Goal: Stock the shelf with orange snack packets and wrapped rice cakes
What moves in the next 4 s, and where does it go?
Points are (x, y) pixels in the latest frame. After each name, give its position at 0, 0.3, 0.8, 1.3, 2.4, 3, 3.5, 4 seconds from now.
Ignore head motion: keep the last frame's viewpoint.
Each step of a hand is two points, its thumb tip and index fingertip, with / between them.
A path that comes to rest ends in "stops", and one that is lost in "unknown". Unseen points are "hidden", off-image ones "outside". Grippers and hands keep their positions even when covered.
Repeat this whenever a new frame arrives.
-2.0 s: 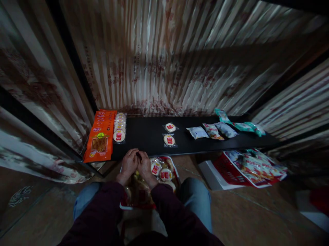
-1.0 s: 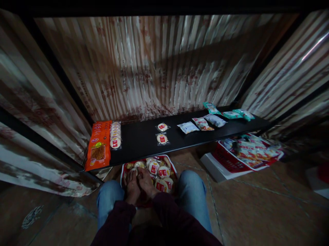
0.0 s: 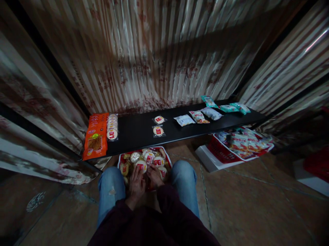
round wrapped rice cake with red label: (140, 167) (142, 169) (144, 168) (146, 163) (141, 157) (138, 158) (143, 157) (142, 157)
left hand: (142, 179)/(143, 169) (142, 180)/(144, 171) (145, 173)/(145, 168) (148, 172)/(145, 162) unknown
right hand: (147, 166)/(148, 165) (149, 166)/(149, 165) (149, 161)/(149, 161) (152, 155)/(150, 155) (148, 160)/(145, 157) (146, 164)/(141, 160) (142, 161)/(142, 156) (147, 160)/(145, 155)

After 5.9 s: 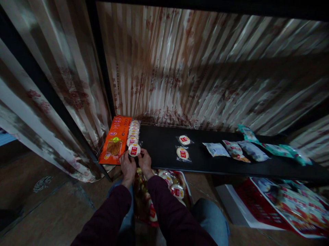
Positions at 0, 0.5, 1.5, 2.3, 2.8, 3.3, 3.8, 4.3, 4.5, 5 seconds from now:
left hand: (131, 158)/(131, 151) (133, 157)/(133, 150) (132, 154)/(134, 149) (134, 157)/(137, 151) (140, 164)/(144, 160) (151, 195)/(158, 190) (146, 204)/(151, 201) (146, 205)/(151, 199) (148, 204)/(152, 199) (147, 201)/(150, 193)
right hand: (140, 154)/(139, 150) (139, 152)/(138, 149) (138, 151)/(138, 148) (141, 155)/(142, 149) (150, 165)/(149, 159) (176, 192)/(173, 186) (167, 209)/(163, 201) (164, 210)/(160, 203) (164, 209)/(159, 203) (165, 205)/(161, 199)

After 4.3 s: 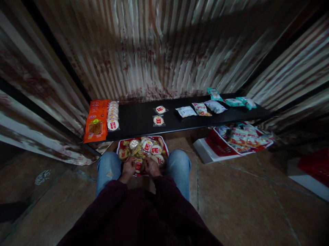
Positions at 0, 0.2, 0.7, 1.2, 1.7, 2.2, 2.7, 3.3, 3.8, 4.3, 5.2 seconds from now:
round wrapped rice cake with red label: (138, 165) (138, 165) (139, 163) (139, 163) (137, 159) (140, 160) (139, 157) (140, 160) (142, 157) (140, 153) (139, 148)
left hand: (132, 162)/(136, 158) (133, 162)/(137, 158) (133, 160)/(135, 155) (135, 159)/(135, 152) (133, 158)/(134, 151) (139, 165)/(139, 154) (138, 161)/(138, 152) (136, 154)/(136, 151) (137, 151)/(137, 150) (136, 144)/(136, 144) (135, 143)/(134, 142)
right hand: (146, 162)/(143, 159) (146, 162)/(143, 159) (146, 159)/(143, 156) (146, 159)/(143, 154) (139, 151)/(138, 146) (144, 163)/(141, 157) (144, 160)/(143, 155) (143, 154)/(142, 153) (145, 150)/(144, 150) (144, 150)/(144, 148) (144, 145)/(144, 145)

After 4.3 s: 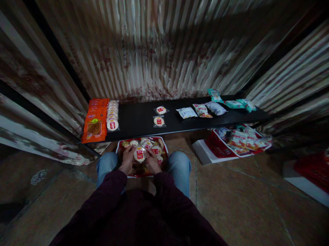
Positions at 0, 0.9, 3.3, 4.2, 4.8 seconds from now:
round wrapped rice cake with red label: (140, 154) (140, 149) (134, 143) (119, 133) (114, 129)
left hand: (136, 145)/(136, 145) (135, 144)/(134, 143) (130, 145)/(132, 141) (116, 136)/(113, 132) (111, 132)/(109, 128)
right hand: (144, 151)/(144, 149) (144, 147)/(144, 147) (133, 148)/(133, 144) (123, 136)/(123, 132) (119, 131)/(119, 127)

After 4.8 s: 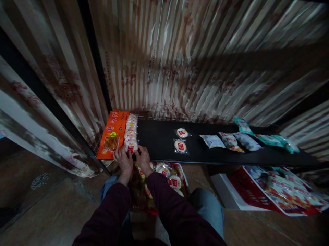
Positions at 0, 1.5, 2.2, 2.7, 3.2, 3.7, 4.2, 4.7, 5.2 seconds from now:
round wrapped rice cake with red label: (163, 172) (163, 172) (163, 172) (163, 172) (163, 172) (162, 171) (159, 173) (159, 178) (163, 177)
left hand: (129, 151)/(127, 146) (130, 151)/(128, 144) (141, 164)/(145, 159) (153, 183)/(155, 172) (155, 190)/(157, 178) (158, 183)/(158, 173) (157, 181)/(157, 178) (154, 180)/(151, 176) (159, 181)/(156, 176)
right hand: (137, 151)/(136, 146) (136, 152)/(139, 144) (143, 163)/(141, 155) (163, 182)/(164, 171) (163, 185)/(161, 175) (167, 184)/(167, 171) (165, 187)/(161, 172) (165, 185)/(163, 174) (169, 186)/(167, 177)

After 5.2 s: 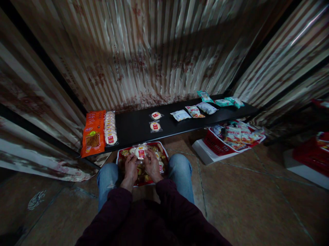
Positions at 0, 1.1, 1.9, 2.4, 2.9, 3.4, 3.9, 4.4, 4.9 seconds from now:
round wrapped rice cake with red label: (141, 153) (142, 151) (140, 150) (136, 151) (139, 147) (137, 141) (134, 133) (131, 129) (128, 122)
left hand: (137, 156)/(135, 155) (138, 154)/(137, 153) (137, 151)/(139, 149) (131, 151)/(135, 148) (138, 148)/(138, 146) (135, 143)/(134, 140) unknown
right hand: (146, 157)/(144, 152) (146, 155)/(150, 146) (141, 157)/(141, 148) (142, 156)/(139, 152) (139, 155)/(141, 147) (139, 146)/(138, 140) (139, 135)/(139, 131) (135, 130)/(135, 127) (132, 124)/(131, 122)

